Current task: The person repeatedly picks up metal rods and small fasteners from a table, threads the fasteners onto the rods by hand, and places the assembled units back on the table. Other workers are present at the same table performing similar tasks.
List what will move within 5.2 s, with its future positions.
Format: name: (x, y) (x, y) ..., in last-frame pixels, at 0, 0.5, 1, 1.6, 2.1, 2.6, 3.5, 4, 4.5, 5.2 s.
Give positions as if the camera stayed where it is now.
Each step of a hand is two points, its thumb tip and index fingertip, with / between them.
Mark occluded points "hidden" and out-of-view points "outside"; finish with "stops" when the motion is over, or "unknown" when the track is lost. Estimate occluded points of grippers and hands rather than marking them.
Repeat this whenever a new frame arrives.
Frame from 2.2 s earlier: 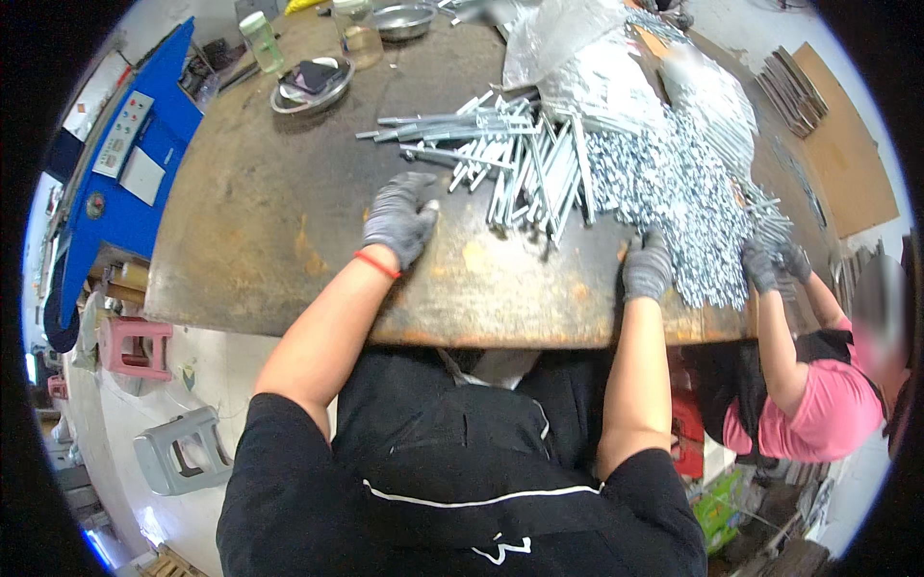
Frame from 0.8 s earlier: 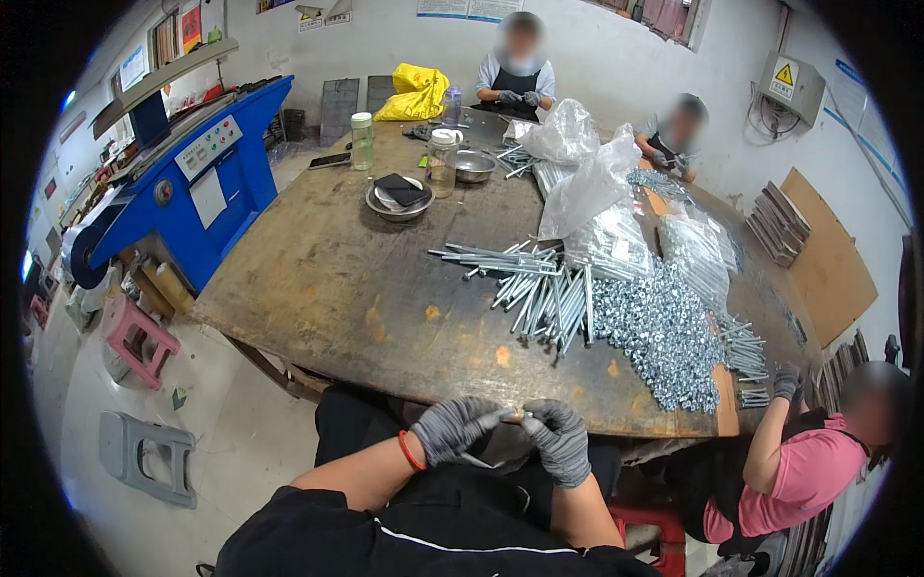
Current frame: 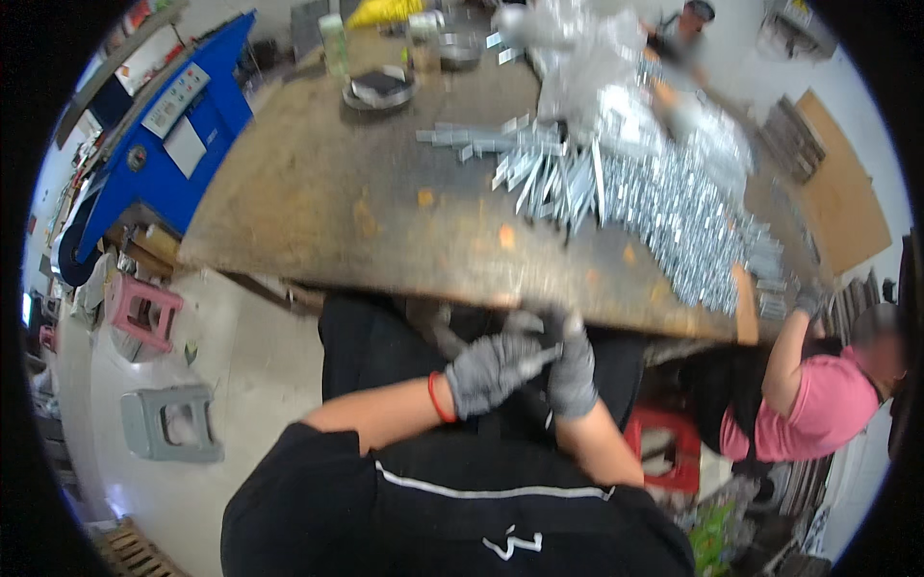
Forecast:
long steel bolt: (531, 361) (516, 349) hidden hidden hidden hidden hidden hidden hidden hidden
long steel bolt: hidden hidden hidden hidden (526, 272) (530, 341) (503, 369) hidden hidden hidden
white woven sack: (462, 326) (462, 326) (462, 326) (462, 326) (462, 326) (462, 326) (462, 326) (491, 340) (470, 349) (485, 361)
small steel nut: hidden hidden hidden hidden (598, 266) (561, 334) (525, 364) hidden hidden hidden
left hand: (531, 361)/(551, 344) (518, 357)/(524, 352) (501, 350)/(493, 340) (571, 236)/(566, 245) (522, 287)/(530, 284) (518, 352)/(524, 350) (493, 375)/(495, 371) (501, 337)/(496, 333) (465, 299)/(457, 290) (425, 385)/(431, 373)
right hand: (570, 324)/(532, 306) (535, 356)/(537, 340) (615, 304)/(623, 291) (619, 222)/(627, 221) (597, 268)/(596, 259) (556, 341)/(556, 327) (524, 360)/(525, 353) (532, 362)/(541, 354) (503, 293)/(514, 278) (550, 402)/(555, 398)

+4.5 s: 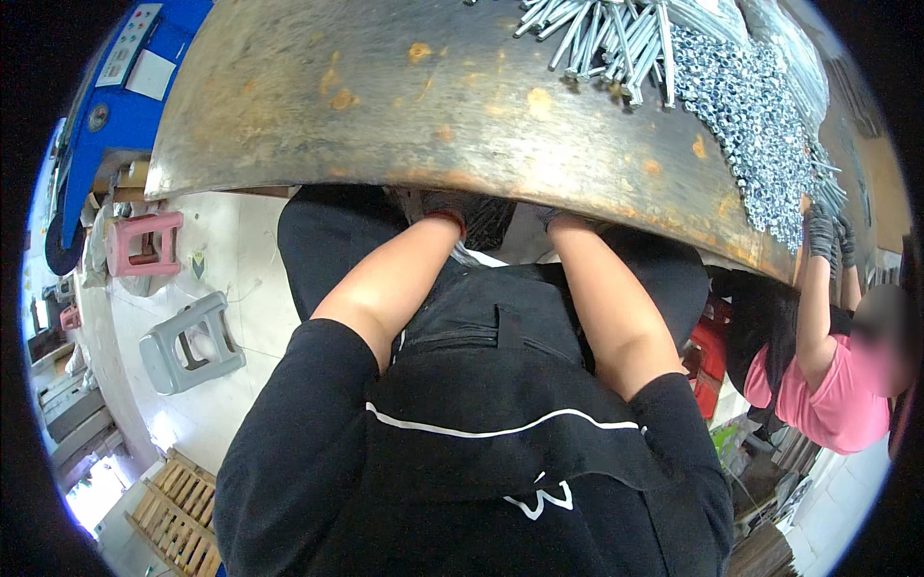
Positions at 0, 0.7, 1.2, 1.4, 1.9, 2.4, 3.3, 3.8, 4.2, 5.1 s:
long steel bolt: hidden hidden hidden hidden (545, 67) (527, 139) (550, 293) (563, 287) (546, 226) hidden
long steel bolt: hidden hidden hidden hidden (545, 78) (545, 78) (545, 78) (545, 78) (545, 78) (551, 59)
white woven sack: (488, 231) (505, 247) (527, 242) (514, 233) stops
small steel nut: hidden hidden hidden hidden hidden (642, 164) (576, 290) (580, 285) (573, 216) hidden
left hand: (481, 173)/(471, 160) (435, 277)/(442, 261) (475, 240)/(478, 230) (555, 109)/(535, 94) (523, 101)/(523, 112) (531, 182)/(545, 155) (560, 309)/(556, 322) (569, 302)/(572, 283) (559, 252)/(571, 238) (527, 98)/(510, 98)
right hand: (528, 165)/(543, 146) (580, 301)/(585, 295) (611, 258)/(614, 250) (672, 175)/(683, 164) (676, 118)/(687, 118) (644, 168)/(647, 153) (572, 306)/(570, 277) (581, 253)/(576, 264) (605, 290)/(613, 228) (721, 160)/(727, 159)

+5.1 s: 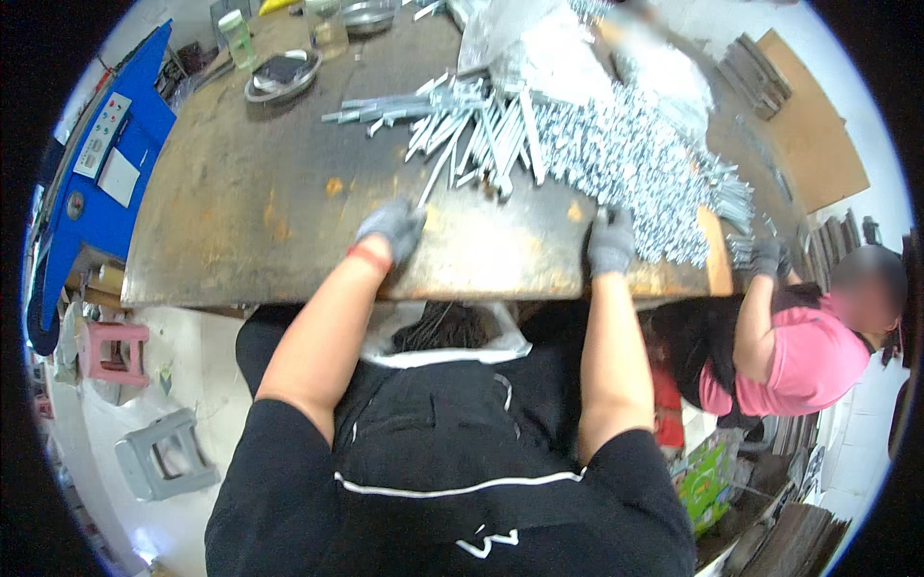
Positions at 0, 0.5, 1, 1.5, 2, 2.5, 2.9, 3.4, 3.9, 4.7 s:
long steel bolt: (436, 173) (462, 303) (466, 337) (469, 346) (477, 353) (447, 303) hidden hidden hidden hidden
bunch of long steel bolts: (397, 107) (397, 107) (397, 107) (397, 107) (397, 107) (397, 107) (397, 107) (413, 110) (443, 134) (424, 137)
small steel nut: hidden (495, 288) (498, 329) (506, 341) (514, 348) (474, 280) hidden hidden hidden hidden
left hand: (420, 213)/(409, 215) (442, 317)/(448, 307) (448, 355)/(460, 347) (453, 361)/(459, 357) (464, 363)/(470, 355) (439, 321)/(446, 325) (458, 351)/(460, 324) (386, 131)/(372, 100) (414, 175)/(406, 157) (325, 247)/(334, 224)
right hand: (601, 213)/(609, 210) (496, 293)/(497, 282) (500, 337)/(497, 324) (500, 354)/(504, 333) (506, 339)/(524, 343) (481, 351)/(490, 304) (529, 304)/(532, 295) (561, 245)/(570, 249) (584, 203)/(599, 194) (583, 223)/(592, 220)

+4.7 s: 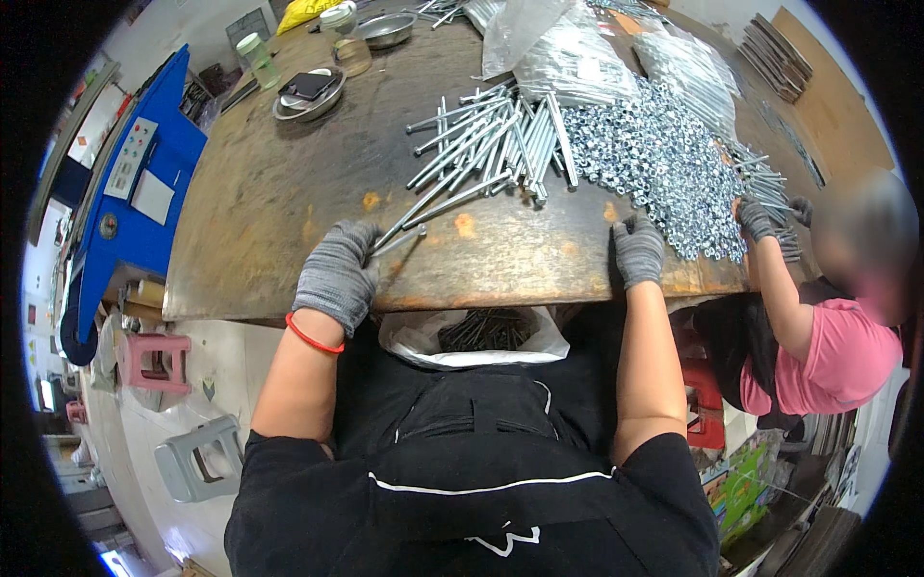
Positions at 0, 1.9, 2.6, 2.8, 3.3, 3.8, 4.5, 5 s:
long steel bolt: (390, 245) (450, 282) hidden hidden hidden hidden hidden hidden
long steel bolt: (414, 211) (414, 211) (414, 211) (425, 176) (412, 284) (503, 340) (456, 265) (490, 333)
small steel nut: hidden hidden hidden hidden (595, 243) (531, 334) (459, 235) (532, 321)
left hand: (367, 258)/(375, 236) (459, 302)/(473, 294) (476, 279)/(476, 257) (431, 215)/(423, 200) (420, 248)/(421, 241) (506, 346)/(515, 334) (475, 285)/(485, 283) (517, 336)/(512, 325)
right hand: (620, 224)/(630, 221) (482, 396)/(481, 331) (628, 242)/(647, 228) (625, 205)/(637, 201) (594, 246)/(594, 232) (530, 344)/(526, 324) (488, 379)/(485, 316) (563, 306)/(567, 299)

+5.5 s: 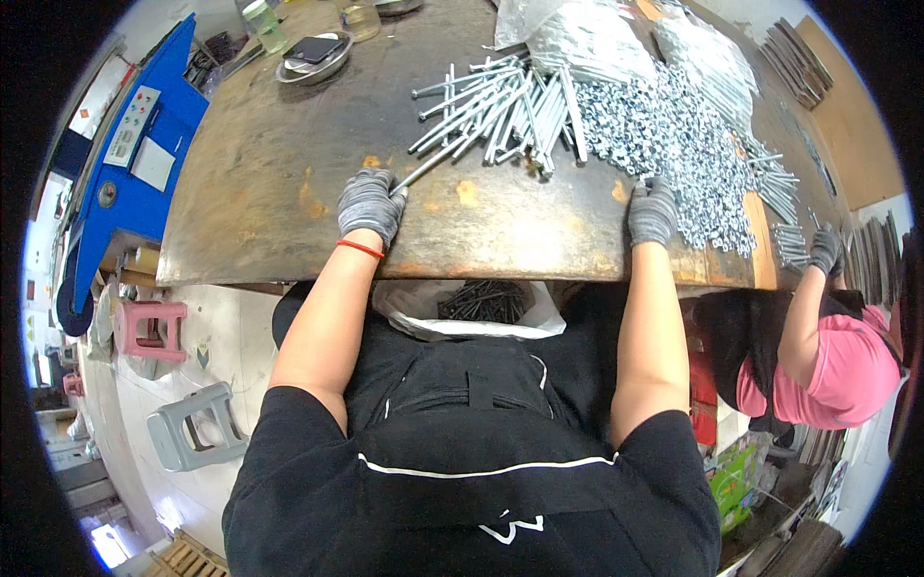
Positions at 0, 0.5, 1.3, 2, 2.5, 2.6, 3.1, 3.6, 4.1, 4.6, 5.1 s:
long steel bolt: (433, 160) (375, 184) (396, 212) (503, 296) (518, 326) (522, 319) (474, 297) hidden hidden hidden hidden
long steel bolt: hidden hidden hidden hidden hidden hidden hidden hidden (350, 145) (477, 310) (492, 330)
small steel nut: hidden (600, 219) (527, 257) (521, 298) (534, 315) (537, 318) (524, 288) hidden hidden hidden hidden
small steel nut: hidden hidden hidden hidden hidden hidden hidden hidden (639, 199) (499, 309) (513, 298)
left hand: (402, 191)/(388, 182) (352, 205)/(342, 188) (401, 215)/(408, 203) (500, 315)/(506, 297) (519, 338)/(527, 320) (515, 329)/(523, 312) (504, 309)/(500, 287) (438, 154)/(429, 141) (363, 147)/(358, 141) (479, 319)/(487, 321) (507, 335)/(516, 322)
right hand: (642, 183)/(653, 184) (596, 224)/(601, 215) (526, 265)/(529, 250) (526, 309)/(519, 288) (537, 291)/(527, 289) (547, 292)/(506, 259) (559, 274)/(576, 248) (635, 175)/(640, 178) (633, 199)/(644, 189) (499, 313)/(493, 294) (524, 290)/(505, 280)

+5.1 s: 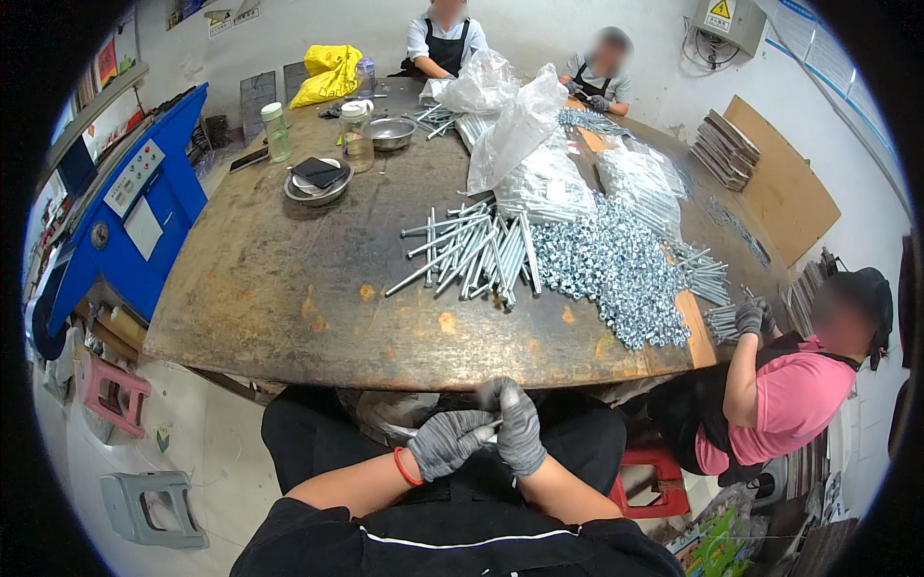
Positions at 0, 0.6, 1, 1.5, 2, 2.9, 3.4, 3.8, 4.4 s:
long steel bolt: (474, 428) (449, 412) hidden hidden hidden hidden hidden hidden hidden
long steel bolt: hidden hidden hidden (435, 268) (436, 356) (472, 421) (478, 428) (479, 401) (491, 437)
small steel nut: hidden hidden hidden hidden hidden (498, 418) (495, 420) (498, 386) (515, 434)
left hand: (486, 430)/(492, 421) (480, 417)/(476, 401) (476, 349)/(473, 332) (434, 277)/(429, 274) (444, 348)/(446, 345) (474, 406)/(462, 414) (480, 432)/(475, 432) (480, 409)/(483, 409) (493, 442)/(492, 444)
right hand: (499, 393)/(481, 390) (526, 390)/(535, 368) (568, 313)/(582, 299) (573, 311)/(579, 307) (536, 359)/(536, 353) (496, 425)/(496, 414) (493, 411)/(508, 417) (524, 403)/(478, 376) (500, 444)/(502, 439)

